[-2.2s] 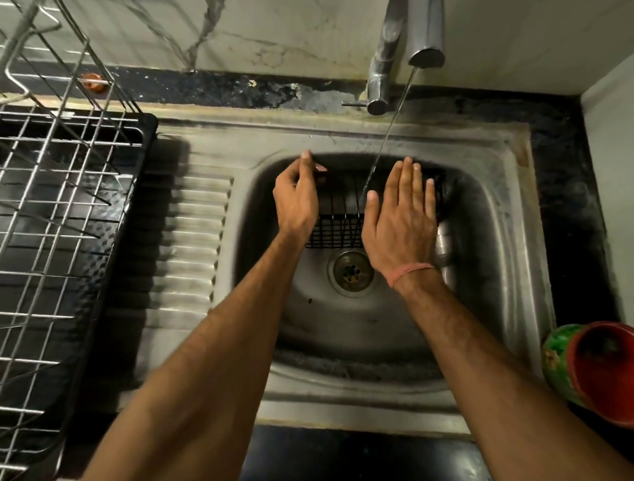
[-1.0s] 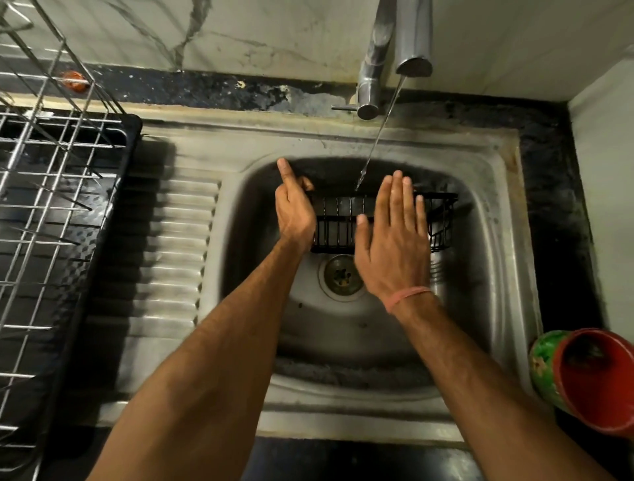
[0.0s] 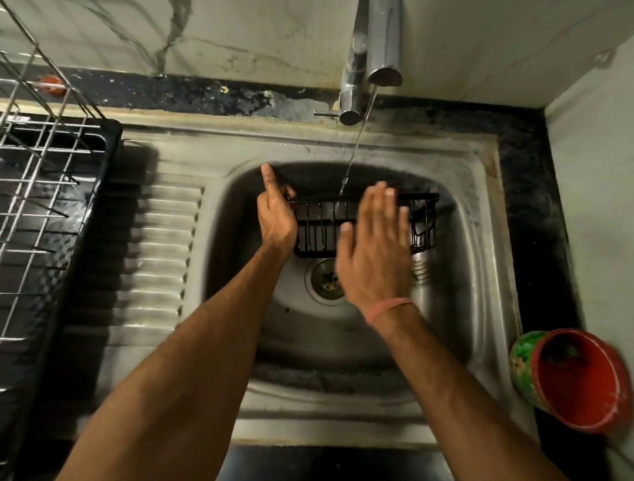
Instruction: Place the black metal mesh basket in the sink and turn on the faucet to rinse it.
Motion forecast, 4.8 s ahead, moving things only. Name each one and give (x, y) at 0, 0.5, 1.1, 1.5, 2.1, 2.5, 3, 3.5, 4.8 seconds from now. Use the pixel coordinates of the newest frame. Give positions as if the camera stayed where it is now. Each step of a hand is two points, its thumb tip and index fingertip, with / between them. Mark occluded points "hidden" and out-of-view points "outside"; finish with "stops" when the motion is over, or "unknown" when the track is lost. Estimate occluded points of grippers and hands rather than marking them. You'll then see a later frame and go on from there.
black wire mesh basket: (361, 225) (328, 231) (335, 210) (310, 208) (306, 209) (314, 204) (300, 208) (319, 205) (318, 214)
left hand: (268, 170)/(293, 199) (244, 165)/(264, 188) (338, 155)/(308, 197) (291, 138)/(278, 190) (298, 130)/(287, 179) (298, 132)/(287, 182) (295, 133)/(280, 185) (310, 135)/(305, 177) (298, 140)/(302, 188)
right hand: (347, 224)/(373, 189) (349, 225)/(379, 192) (372, 181)/(373, 169) (346, 187)/(361, 164) (317, 188)/(325, 144) (337, 189)/(349, 141) (314, 205)/(327, 156) (344, 191)/(363, 148) (337, 204)/(352, 154)

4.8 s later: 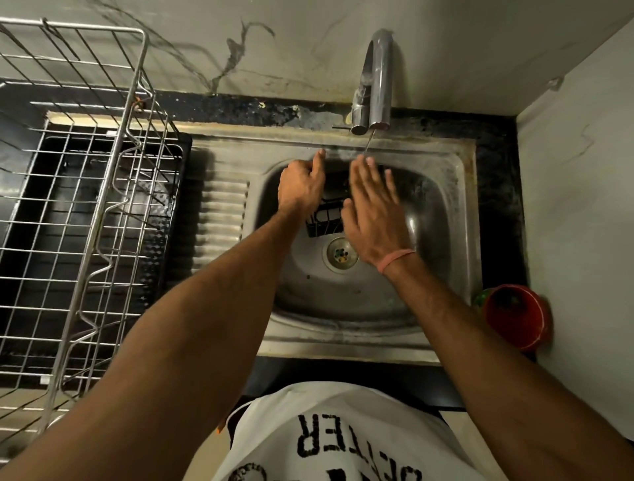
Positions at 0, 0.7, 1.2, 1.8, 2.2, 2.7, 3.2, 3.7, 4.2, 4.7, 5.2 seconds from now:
black wire mesh basket: (335, 203) (335, 203) (350, 201) (356, 198) (371, 196) (369, 194) (348, 201) (353, 199) (350, 192) (358, 188) (355, 189)
left hand: (321, 150)/(324, 184) (318, 148)/(323, 180) (322, 142)/(332, 168) (328, 148)/(347, 182) (375, 138)/(371, 181) (366, 137)/(367, 166) (362, 143)/(350, 166) (351, 141)/(343, 169) (332, 151)/(334, 165) (331, 151)/(335, 160) (331, 151)/(335, 160)
right hand: (349, 197)/(360, 161) (345, 198)/(356, 163) (364, 207)/(391, 174) (359, 198)/(377, 164) (376, 183)/(397, 152) (365, 187)/(376, 153) (357, 195)/(370, 157) (367, 185)/(378, 151) (360, 155)/(377, 133) (339, 198)/(344, 162) (355, 182)/(372, 147)

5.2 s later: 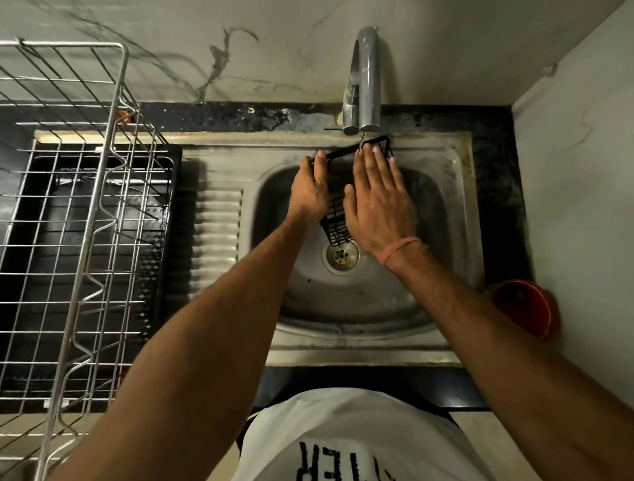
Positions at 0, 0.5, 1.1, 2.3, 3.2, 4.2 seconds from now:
black wire mesh basket: (351, 190) (355, 193) (363, 194) (345, 200) (339, 211) (319, 220)
left hand: (323, 154)/(328, 162) (323, 162)/(330, 167) (338, 152)/(356, 169) (360, 230)/(336, 176) (337, 235)/(320, 180) (316, 251)/(296, 206)
right hand: (349, 184)/(365, 148) (338, 189)/(341, 155) (349, 183)/(353, 149) (370, 171)/(369, 168) (355, 219)/(362, 187) (344, 195)/(347, 173)

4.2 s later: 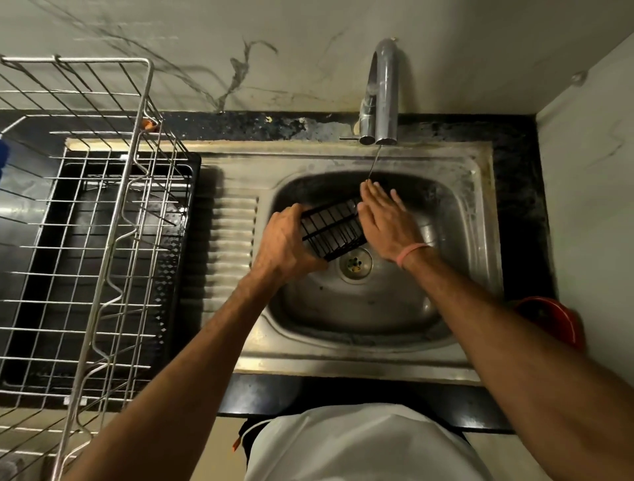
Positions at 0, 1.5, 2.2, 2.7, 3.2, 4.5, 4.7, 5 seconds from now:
black wire mesh basket: (333, 229) (377, 225) (377, 223) (379, 213) (354, 211) stops
left hand: (330, 260)/(310, 215) (346, 247)/(336, 195) (346, 241)/(331, 197) (357, 229)/(357, 185) (376, 174)/(378, 181) (340, 143)/(345, 158) (335, 145)/(335, 144) (339, 150)/(339, 152)
right hand: (359, 205)/(362, 183) (365, 221)/(370, 191) (352, 209)/(366, 184) (377, 195)/(388, 172) (387, 164)/(368, 163) (355, 155)/(355, 169) (353, 179)/(358, 155) (355, 168)/(367, 147)

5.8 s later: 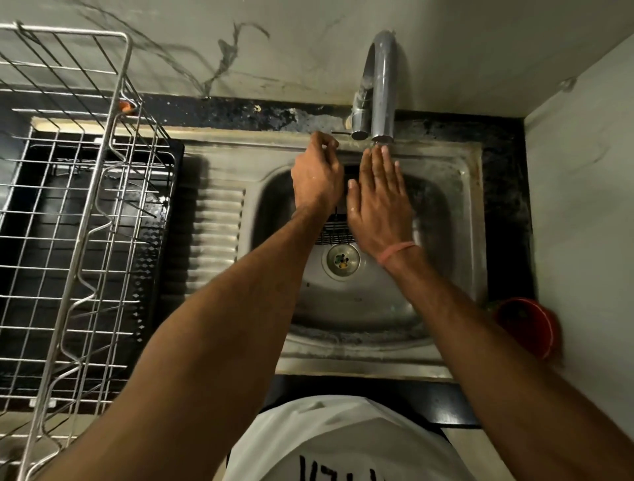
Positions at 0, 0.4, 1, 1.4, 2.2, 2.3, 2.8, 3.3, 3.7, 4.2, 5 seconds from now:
black wire mesh basket: (343, 205) (360, 203) (377, 205) (347, 202) (342, 201) (343, 201) (337, 204) (332, 200) (331, 199) (330, 194) (348, 212)
left hand: (330, 143)/(331, 144) (355, 142)/(358, 159) (395, 138)/(384, 162) (343, 143)/(346, 164) (328, 126)/(325, 165) (328, 130)/(333, 155) (328, 152)/(331, 182) (306, 148)/(306, 180) (298, 151)/(298, 183) (298, 149)/(300, 180) (293, 194)/(298, 216)
right hand: (355, 181)/(370, 149) (381, 163)/(381, 166) (425, 161)/(416, 187) (357, 173)/(364, 169) (343, 147)/(353, 168) (347, 142)/(357, 161) (346, 165)/(353, 173) (362, 143)/(348, 168) (370, 151)/(348, 175) (364, 141)/(344, 144) (337, 192)/(350, 167)

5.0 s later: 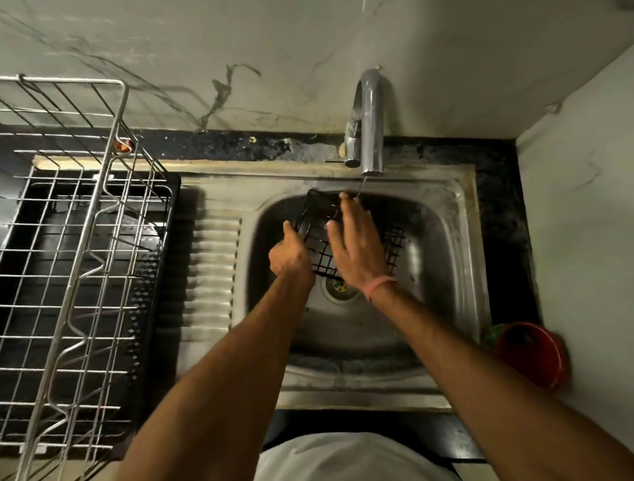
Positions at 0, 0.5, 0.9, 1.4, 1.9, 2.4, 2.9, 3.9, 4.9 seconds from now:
black wire mesh basket: (345, 238) (344, 247) (343, 248) (339, 251) (340, 251) (340, 252) (334, 259) (332, 263) (338, 249)
left hand: (289, 223)/(295, 243) (319, 222)/(302, 244) (323, 231)/(289, 250) (307, 235)/(289, 257) (305, 234)/(291, 254) (302, 235)/(294, 259) (298, 248)/(293, 270) (286, 248)/(291, 272) (300, 220)/(301, 246)
right hand: (332, 221)/(345, 194) (326, 236)/(335, 210) (333, 231)/(347, 209) (333, 240)/(342, 214) (322, 243)/(331, 216) (329, 246)/(336, 219) (335, 241)/(354, 220) (322, 254)/(324, 232) (358, 219)/(371, 244)

